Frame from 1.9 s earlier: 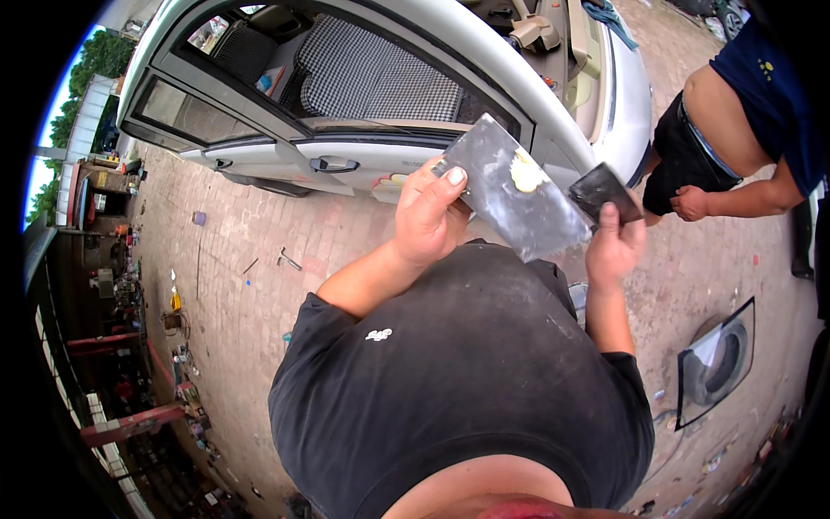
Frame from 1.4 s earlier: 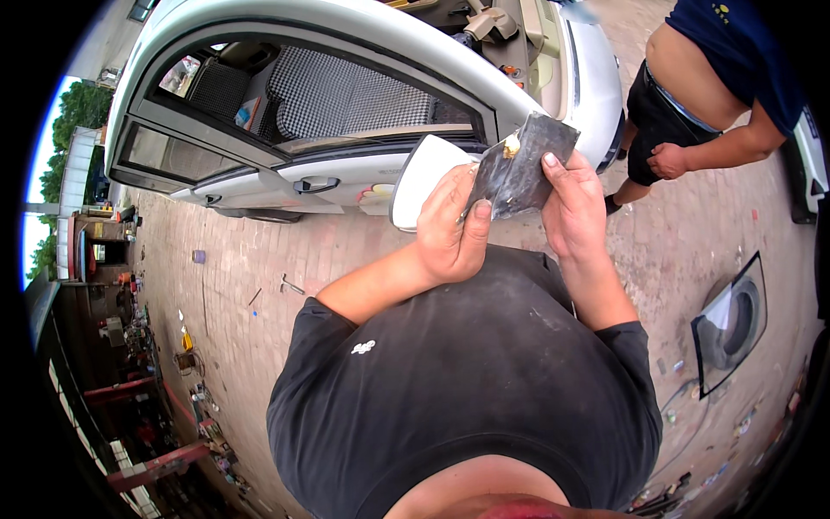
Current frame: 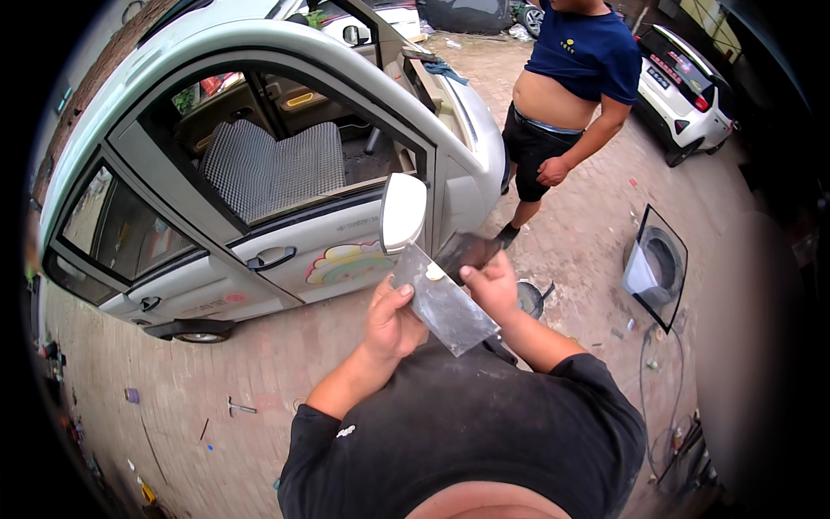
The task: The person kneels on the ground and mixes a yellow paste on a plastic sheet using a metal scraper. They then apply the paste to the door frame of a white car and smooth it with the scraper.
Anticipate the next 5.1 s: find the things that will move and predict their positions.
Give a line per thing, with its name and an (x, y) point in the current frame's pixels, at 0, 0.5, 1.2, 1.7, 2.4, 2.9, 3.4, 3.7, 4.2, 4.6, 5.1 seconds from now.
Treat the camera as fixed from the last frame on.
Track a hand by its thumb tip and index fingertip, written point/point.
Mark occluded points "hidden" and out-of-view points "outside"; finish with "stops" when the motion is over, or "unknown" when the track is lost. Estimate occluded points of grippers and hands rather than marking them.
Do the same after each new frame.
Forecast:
large metal scraper plate with yellow paste: (444, 300) (505, 319) (540, 181) (535, 169) (541, 163) (499, 98) stops
small dark metal scraper: (467, 256) (494, 266) (534, 240) (547, 226) (502, 88) stops
left hand: (413, 289)/(431, 268) (473, 304)/(488, 298) (502, 179)/(518, 176) (503, 165)/(517, 161) (476, 162)/(488, 159) (496, 173)/(505, 171) (446, 239)/(454, 249) (412, 227)/(416, 223) (370, 242)/(372, 229) (358, 249)/(365, 237) (306, 199)/(302, 188)
right hand: (461, 278)/(460, 251) (488, 252)/(476, 260) (535, 240)/(530, 237) (552, 220)/(548, 210) (524, 219)/(520, 212) (483, 265)/(479, 263) (463, 262)/(459, 262) (444, 233)/(457, 217) (387, 232)/(431, 194) (410, 191)/(432, 189) (452, 280)/(461, 282)

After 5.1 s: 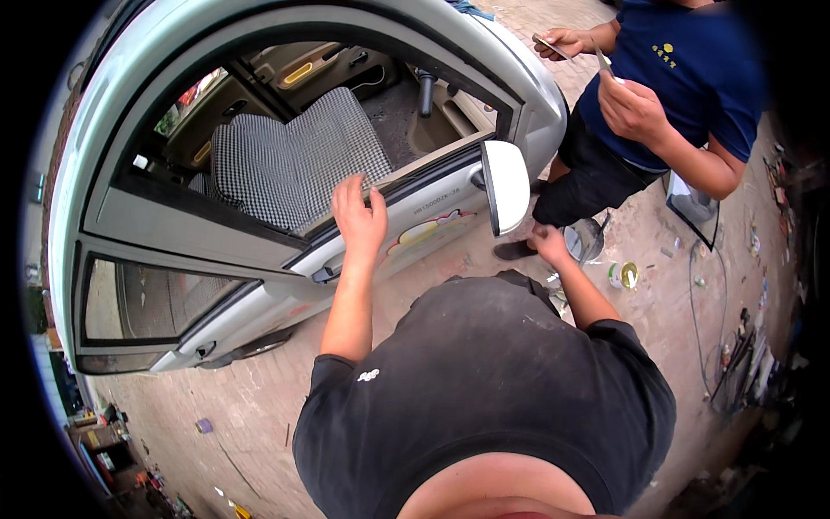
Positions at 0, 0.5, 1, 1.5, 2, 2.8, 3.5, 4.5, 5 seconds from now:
left hand: (373, 191)/(363, 178) (377, 194)/(369, 188) (373, 194)/(362, 195) (397, 194)/(378, 201) (413, 191)/(408, 168) stops
right hand: (531, 234)/(538, 233) (534, 313)/(537, 315) (530, 323)/(534, 323) (510, 335)/(513, 338) (520, 255)/(515, 254) (530, 79)/(538, 81) (528, 80)/(535, 78) (550, 104)/(554, 96) (549, 115)/(554, 106)

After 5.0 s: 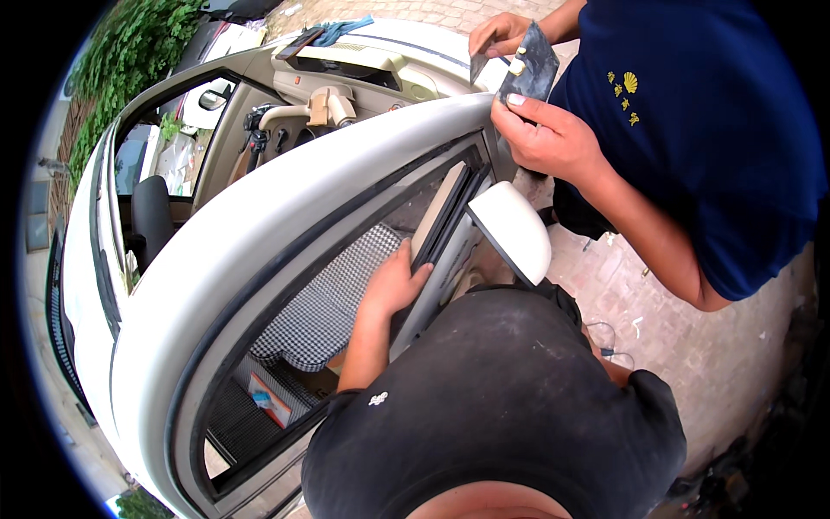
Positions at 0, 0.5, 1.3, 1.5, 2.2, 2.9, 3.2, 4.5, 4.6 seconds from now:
left hand: (427, 266)/(404, 240) (428, 266)/(404, 241) (427, 265)/(404, 239) (427, 264)/(404, 238) (428, 267)/(405, 239) (438, 276)/(395, 241) (436, 276)/(396, 244) (421, 278)/(389, 249) (421, 277)/(388, 249)
right hand: (513, 107)/(513, 95) (516, 114)/(516, 99) (524, 121)/(523, 103) (537, 144)/(538, 125) (575, 338)/(575, 320) (586, 321)/(576, 291) (587, 315)/(575, 291) (588, 313)/(578, 283) (588, 313)/(578, 283)

